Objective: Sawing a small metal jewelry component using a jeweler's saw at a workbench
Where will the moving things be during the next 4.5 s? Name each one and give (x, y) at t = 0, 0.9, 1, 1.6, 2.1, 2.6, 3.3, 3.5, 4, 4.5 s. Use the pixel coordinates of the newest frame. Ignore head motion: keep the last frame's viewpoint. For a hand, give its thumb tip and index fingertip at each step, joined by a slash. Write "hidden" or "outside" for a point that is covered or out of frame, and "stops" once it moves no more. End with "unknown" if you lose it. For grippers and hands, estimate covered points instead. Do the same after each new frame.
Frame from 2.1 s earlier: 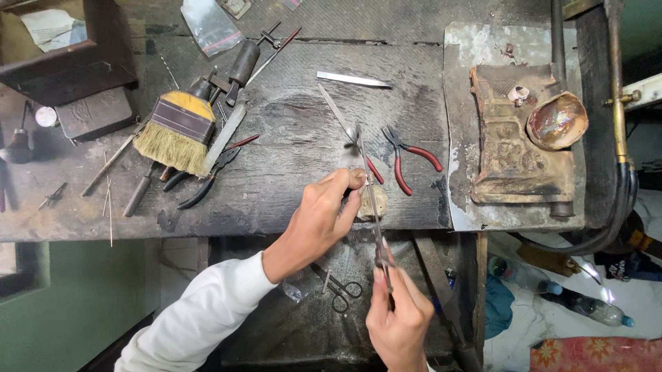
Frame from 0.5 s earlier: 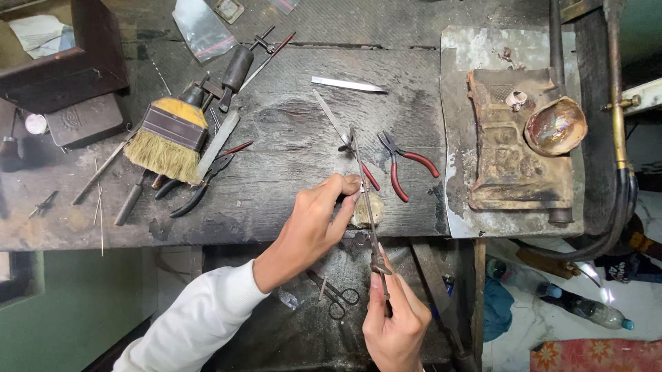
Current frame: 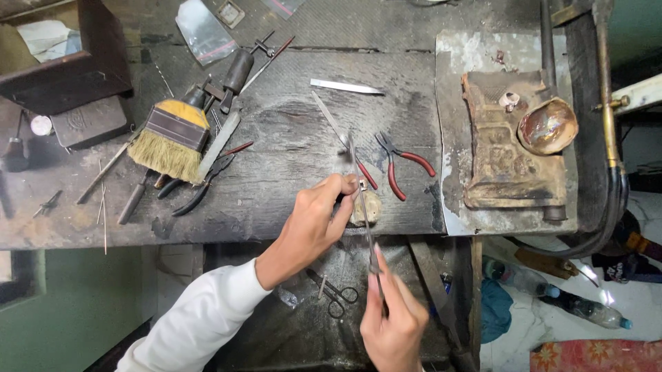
jeweler's saw with wooden handle: (369, 234) (369, 230) (367, 241) (388, 229) (432, 214) (438, 196) (431, 197) stops
wide silver ring: (361, 185) (362, 186) (362, 185) (361, 186) (358, 185) (356, 193) (319, 249) (311, 254) (273, 224) (313, 238)
tiny silver prong setting: hidden hidden hidden hidden hidden hidden (312, 216) (312, 216) (312, 216) (337, 240)
left hand: (353, 199)/(349, 196) (353, 199)/(351, 196) (351, 199)/(349, 199) (354, 197)/(354, 193) (355, 194)/(352, 183) (358, 206)/(346, 184) (322, 267)/(297, 242) (313, 271)/(290, 248) (279, 236)/(272, 225) (314, 248)/(314, 241)
right hand: (372, 279)/(377, 251) (374, 277)/(373, 257) (371, 288)/(376, 259) (390, 284)/(393, 259) (448, 254)/(459, 235) (452, 238)/(473, 221) (377, 273)/(376, 269) (372, 273)/(372, 269) (314, 230)/(320, 213) (340, 247)/(342, 240)

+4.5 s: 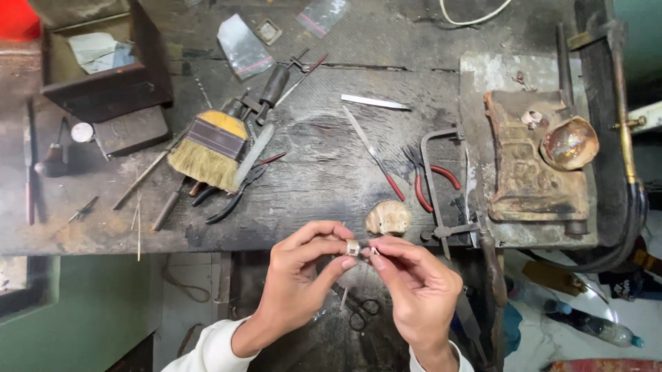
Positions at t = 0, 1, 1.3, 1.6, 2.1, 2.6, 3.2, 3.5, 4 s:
wide silver ring: (353, 248) (412, 262) (412, 261) (409, 258) (411, 267) (409, 271) (406, 267) (407, 265) (407, 275)
tiny silver prong setting: (373, 251) (417, 272) (415, 271) (412, 273) (408, 278) (406, 280) (407, 276) (412, 273) (412, 280)
left hand: (354, 258)/(354, 252) (413, 275)/(408, 270) (412, 275)/(408, 266) (408, 271)/(404, 262) (389, 271)/(405, 271) (392, 276)/(406, 275) (403, 277)/(405, 268) (407, 274)/(405, 269) (406, 282)/(407, 272)
right hand: (376, 258)/(379, 251) (426, 272)/(429, 275) (424, 272)/(428, 273) (425, 277)/(420, 272) (413, 283)/(413, 278) (410, 284)/(408, 290) (413, 275)/(419, 267) (423, 279)/(416, 270) (420, 280)/(419, 272)

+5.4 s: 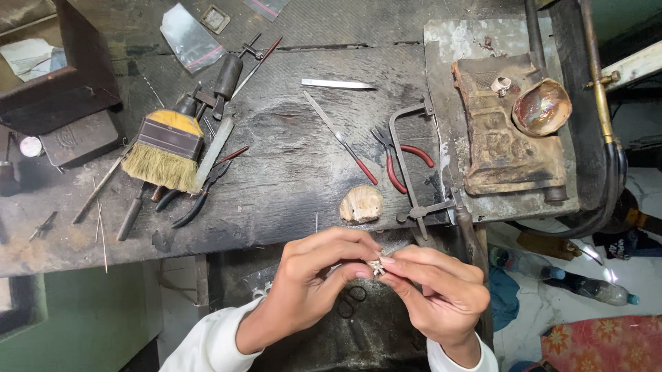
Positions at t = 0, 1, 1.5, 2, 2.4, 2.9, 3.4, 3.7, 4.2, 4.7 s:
tiny silver prong setting: (379, 270) (377, 246) (372, 254) (371, 256) (373, 258) (371, 261) (372, 259) (374, 256) stops
left hand: (370, 268)/(374, 261) (367, 261)/(367, 234) (366, 265)/(367, 248) (367, 270)/(365, 253) (369, 276)/(365, 247) (366, 277)/(367, 252) (368, 275)/(366, 248) (371, 273)/(368, 252) (369, 269)/(370, 253) (368, 268)/(365, 265)
right hand: (383, 275)/(388, 262) (372, 267)/(391, 245) (374, 272)/(380, 250) (370, 278)/(380, 255) (370, 283)/(381, 260) (373, 283)/(377, 261) (372, 284)/(379, 257) (373, 281)/(382, 255) (376, 276)/(388, 245) (373, 274)/(383, 252)

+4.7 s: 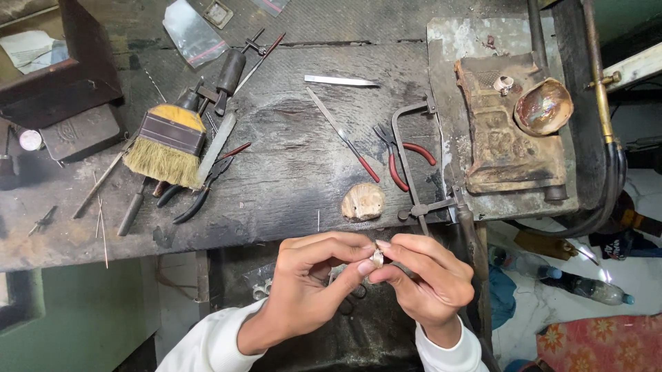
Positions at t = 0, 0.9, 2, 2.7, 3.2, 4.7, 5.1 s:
wide silver ring: (376, 259) (374, 250) (371, 242) (370, 242) (369, 248) (366, 229) (365, 227)
tiny silver prong setting: (378, 250) (374, 241) (371, 233) (371, 231) (368, 239) (366, 219) (365, 218)
left hand: (371, 264)/(368, 261) (368, 262)/(356, 233) (363, 248)/(368, 233) (361, 248)/(365, 227) (361, 254)/(362, 249) (358, 235)/(357, 209) (359, 239)/(352, 212)
right hand: (375, 271)/(386, 249) (377, 267)/(385, 237) (374, 250)/(385, 247) (371, 252)/(383, 229) (371, 255)/(378, 240) (370, 244)/(377, 212) (368, 234)/(367, 221)

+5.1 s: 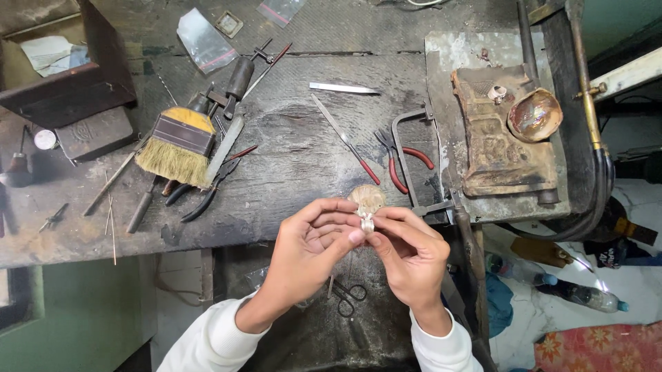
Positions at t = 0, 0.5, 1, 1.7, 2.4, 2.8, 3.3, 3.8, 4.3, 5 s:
jeweler's saw with wooden handle: (432, 191) (432, 191) (432, 191) (432, 191) (432, 191) (431, 188) (395, 104) (384, 98) stops
wide silver ring: (367, 225) (365, 222) (369, 226) (370, 229) (364, 228) (359, 226) (350, 238) (351, 241) (361, 232) (450, 188)
tiny silver prong setting: (367, 216) (367, 214) (369, 218) (368, 221) (364, 232) (360, 231) (351, 236) (353, 238) (364, 234) (451, 184)
left hand: (361, 236)/(355, 210) (352, 222)/(362, 215) (361, 237)/(368, 218) (362, 238)/(368, 218) (362, 241)/(367, 219) (358, 241)/(363, 220) (351, 254)/(353, 231) (352, 258)/(353, 232) (358, 251)/(360, 226) (359, 247)/(357, 243)
right hand: (370, 232)/(369, 220) (372, 235)/(374, 227) (372, 236)/(385, 227) (380, 237)/(384, 233) (436, 229)/(446, 222) (454, 215)/(465, 202) (420, 130)/(427, 114) (410, 123)/(419, 107) (375, 257)/(379, 245) (449, 199)/(453, 199)

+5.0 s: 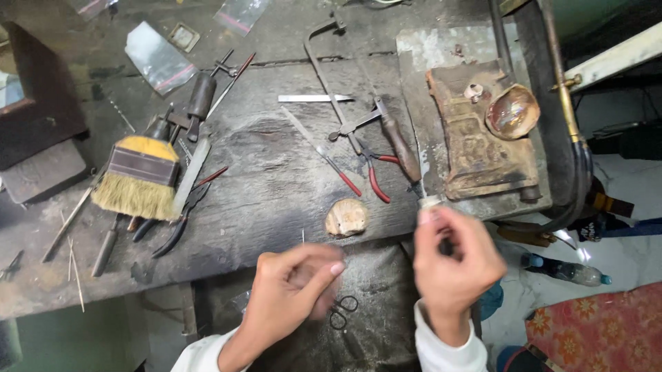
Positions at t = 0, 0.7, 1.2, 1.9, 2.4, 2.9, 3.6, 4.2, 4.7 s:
wide silver ring: (429, 203) (469, 182) (469, 182) (469, 182) (469, 183) (470, 184) (466, 189) stops
tiny silver prong setting: (430, 198) (469, 178) (469, 179) (469, 178) (469, 178) (471, 179) (467, 186) stops
left hand: (341, 267)/(339, 262) (353, 280)/(358, 255) (351, 277)/(353, 259) (349, 277)/(351, 262) (350, 277)/(351, 263) (352, 283)/(351, 263) (259, 258)/(252, 242) (258, 275)/(241, 251) (257, 275)/(257, 266)
right hand: (430, 210)/(434, 210) (469, 186)/(472, 186) (469, 187)/(475, 187) (467, 188)/(475, 185) (466, 188)/(475, 185) (465, 191)/(481, 184) (427, 240)/(412, 240) (338, 298)/(336, 286) (345, 322)/(343, 304)

